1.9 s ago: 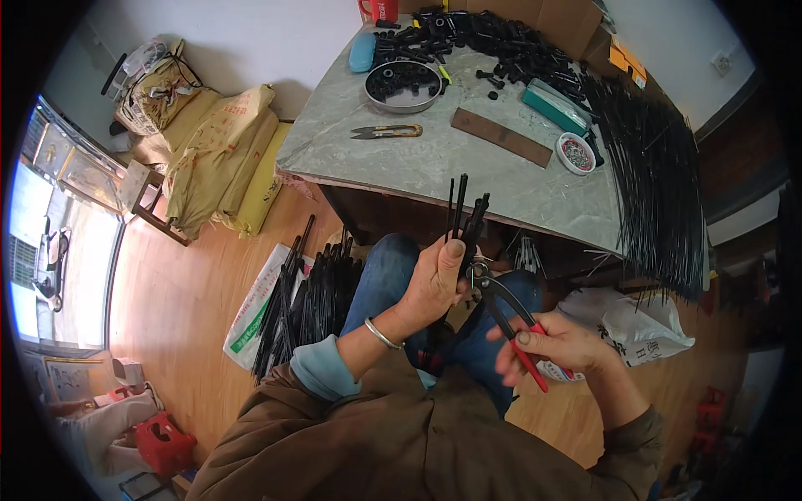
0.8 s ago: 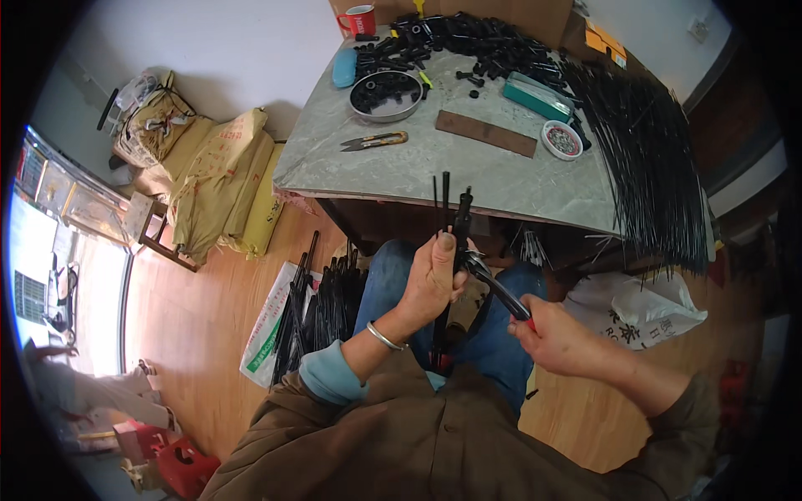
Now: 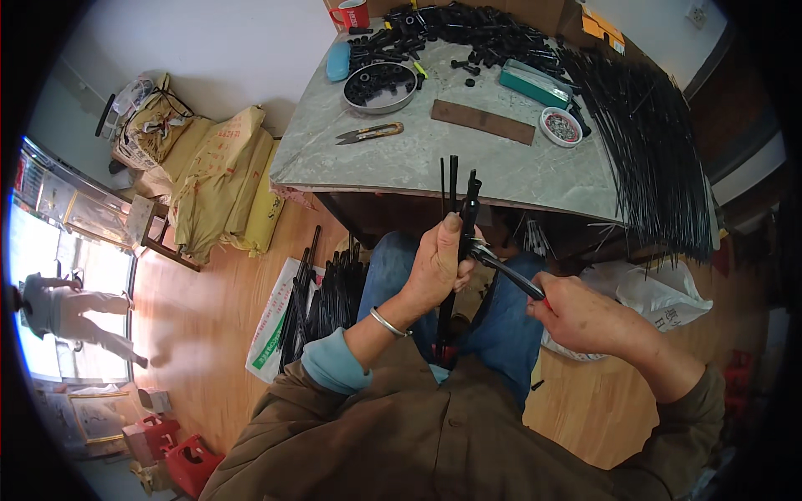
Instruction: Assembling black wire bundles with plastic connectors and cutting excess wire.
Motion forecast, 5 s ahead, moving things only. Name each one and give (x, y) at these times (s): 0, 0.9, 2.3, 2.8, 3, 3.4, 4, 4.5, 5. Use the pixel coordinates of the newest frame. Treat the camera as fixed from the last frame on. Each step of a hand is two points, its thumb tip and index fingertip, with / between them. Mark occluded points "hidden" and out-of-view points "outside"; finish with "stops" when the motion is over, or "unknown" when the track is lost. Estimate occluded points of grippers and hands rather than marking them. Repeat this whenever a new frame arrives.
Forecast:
black umbrella rib bundle: (454, 259) (440, 257) (462, 251) (450, 261) (430, 246) (435, 259) (435, 260) (446, 262) (448, 268)
red-handled cutting pliers: (523, 283) (532, 240) (512, 283) (526, 281) (493, 267) (506, 274) (510, 286) (523, 280) (524, 275)
left hand: (448, 211)/(479, 247) (456, 215)/(459, 227) (487, 220)/(480, 214) (471, 215)/(476, 216) (442, 216)/(444, 208) (434, 217)/(458, 235) (440, 224)/(463, 241) (463, 235)/(475, 243) (469, 227)/(479, 245)
right hand: (530, 310)/(539, 302) (560, 258)/(555, 236) (519, 317)/(512, 286) (517, 290)/(517, 275) (512, 291)/(501, 285) (515, 313)/(515, 276) (524, 313)/(525, 290) (529, 316)/(529, 303) (539, 301)/(539, 269)

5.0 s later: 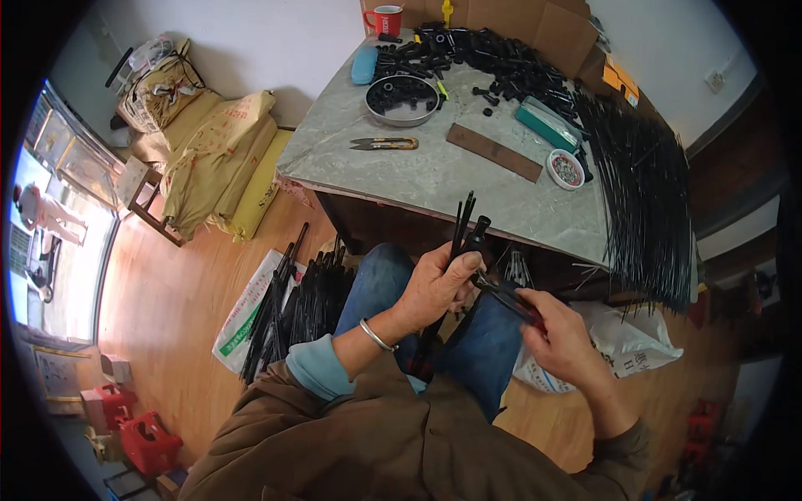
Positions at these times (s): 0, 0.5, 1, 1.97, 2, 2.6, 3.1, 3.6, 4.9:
black umbrella rib bundle: (447, 288) (443, 282) (445, 279) (437, 271) (444, 271) (449, 262) (456, 273) (435, 280) (419, 274)
red-handled cutting pliers: (515, 304) (506, 319) (509, 315) (531, 254) (544, 240) (570, 154) (587, 150) (522, 227) (496, 305)
left hand: (474, 252)/(479, 270) (467, 234)/(480, 268) (468, 232)/(484, 265) (456, 216)/(471, 241) (461, 215)/(474, 240) (467, 208)/(480, 233) (482, 224)/(495, 249) (456, 228)/(472, 238) (429, 214)/(456, 247)
right hand: (526, 330)/(530, 301) (507, 337)/(492, 320) (510, 337)/(494, 313) (525, 274)/(522, 267) (539, 252)/(540, 244) (569, 162)/(576, 163) (579, 162)/(580, 165) (511, 219)/(503, 233) (485, 310)/(474, 309)

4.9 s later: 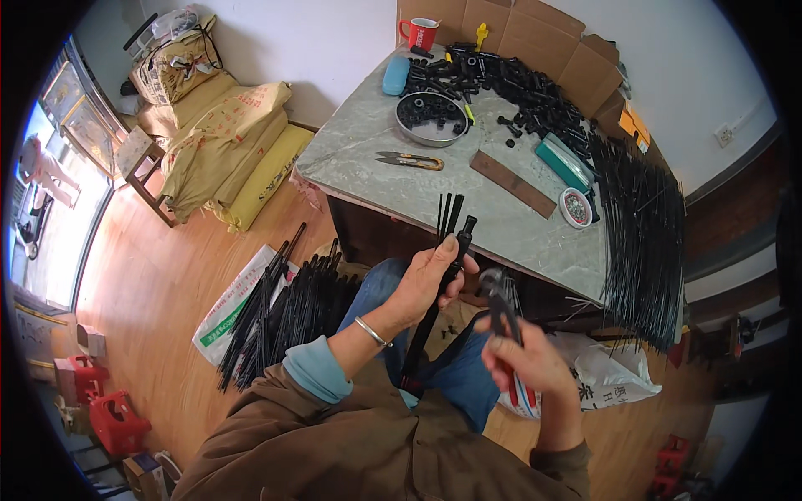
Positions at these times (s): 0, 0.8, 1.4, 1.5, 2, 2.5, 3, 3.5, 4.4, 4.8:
black umbrella rib bundle: (434, 296) (455, 309) (456, 311) (454, 311) (456, 311) (399, 224) (483, 315) (468, 341) (456, 343) (453, 342)
red-handled cutting pliers: (508, 333) (511, 354) (527, 348) (530, 350) (518, 325) (545, 238) stops
left hand: (453, 239)/(472, 273) (483, 259)/(488, 295) (485, 257)/(490, 293) (486, 258)/(492, 294) (491, 262)/(492, 289) (410, 158)/(411, 181) (388, 242)/(423, 262) (519, 317)/(524, 306) (497, 297)/(475, 309) (508, 271)/(497, 287)
right hand: (493, 337)/(482, 334) (493, 350)/(479, 358) (513, 351)/(499, 350) (513, 357)/(499, 353) (510, 342)/(513, 331) (529, 241)/(551, 230) (566, 347)/(551, 329) (456, 316)/(467, 310) (482, 313)/(487, 318) (475, 306)/(478, 301)

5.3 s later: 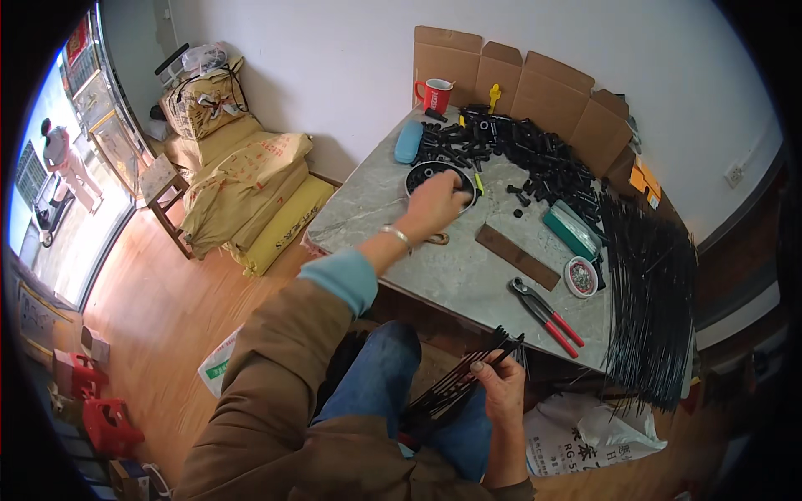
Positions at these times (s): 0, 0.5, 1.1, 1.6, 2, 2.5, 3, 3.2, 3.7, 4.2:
round black plastic connector: hidden (461, 189) (496, 318) (503, 319) (509, 322) (505, 327) stops
left hand: (469, 197)/(459, 191) (467, 202)/(470, 198) (490, 308)/(504, 310) (498, 312)/(508, 313) (503, 318)/(510, 313) (506, 337)/(510, 322) (500, 336)/(507, 320) (497, 331)/(504, 318) (500, 338)/(508, 329) (501, 324)/(507, 320)
right hand: (475, 364)/(476, 360) (482, 347)/(479, 351) (474, 354)/(471, 358) (476, 354)/(474, 357) (479, 353)/(474, 358) (487, 356)/(479, 358) (482, 355)/(476, 365) (474, 358)/(476, 371) (467, 360)/(473, 371) (470, 350)/(476, 359)

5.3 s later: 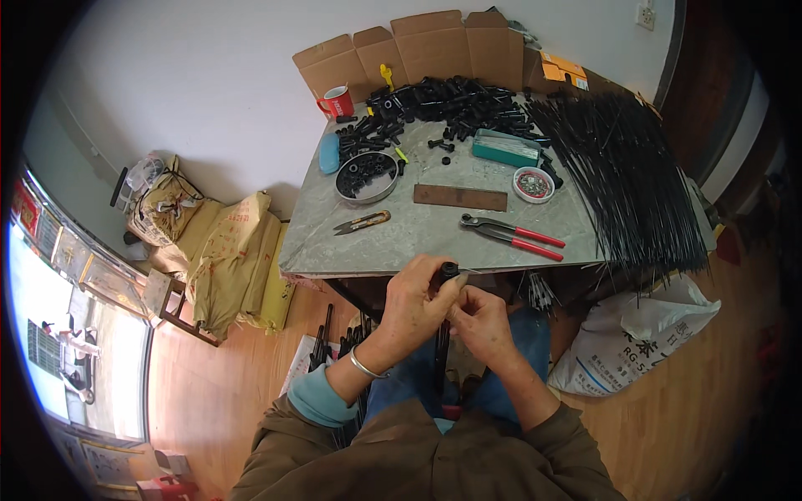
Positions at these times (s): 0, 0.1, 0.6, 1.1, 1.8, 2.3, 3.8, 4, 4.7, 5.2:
black umbrella rib bundle: (442, 344) (442, 345) (439, 347) (438, 344) (443, 343) (445, 343) (442, 349) (440, 350) (433, 352) (416, 346)
round black plastic connector: (449, 271) (442, 274) (436, 281) (439, 276) (444, 272) (445, 270) (434, 282) (434, 287) (429, 279) (401, 289)
left hand: (458, 280)/(452, 265) (452, 281)/(446, 268) (442, 294)/(443, 278) (446, 293)/(450, 273) (442, 276)/(450, 265) (445, 276)/(452, 265) (443, 294)/(444, 284) (447, 301)/(451, 296) (422, 278)/(441, 291) (378, 282)/(401, 292)
right hand: (441, 304)/(454, 315) (440, 305)/(453, 315) (449, 300)/(447, 305) (449, 301)/(453, 298) (452, 299)/(452, 304) (454, 302)/(453, 308) (448, 305)/(448, 312) (446, 310)/(448, 318) (448, 270)/(455, 274) (422, 277)/(431, 294)

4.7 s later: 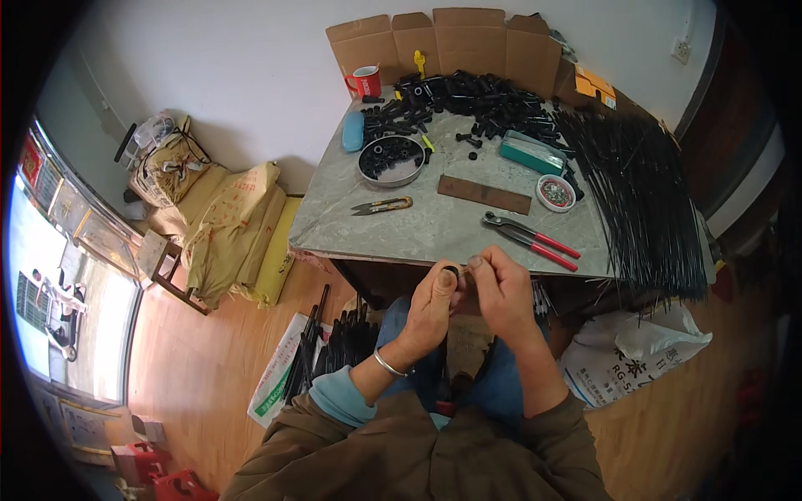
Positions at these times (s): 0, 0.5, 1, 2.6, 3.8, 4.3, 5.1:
black umbrella rib bundle: (445, 347) (426, 339) (427, 343) (410, 354) (426, 356) (406, 355) (411, 355)
red-handled cutting pliers: (529, 238) (529, 238) (529, 238) (496, 291) (491, 329) (473, 314) (480, 306)
round black plastic connector: (450, 273) (420, 280) (389, 286) hidden hidden hidden hidden
left hand: (444, 271)/(459, 287) (399, 270)/(419, 283) (386, 287)/(411, 292) (402, 272)/(431, 296) (413, 280)/(436, 296) (374, 278)/(415, 289) (385, 282)/(412, 295)
right hand: (470, 266)/(476, 271) (440, 270)/(447, 288) (421, 265)/(433, 274) (493, 301)/(485, 288) (483, 350)/(483, 350) (473, 347)/(473, 346) (482, 326)/(473, 323)

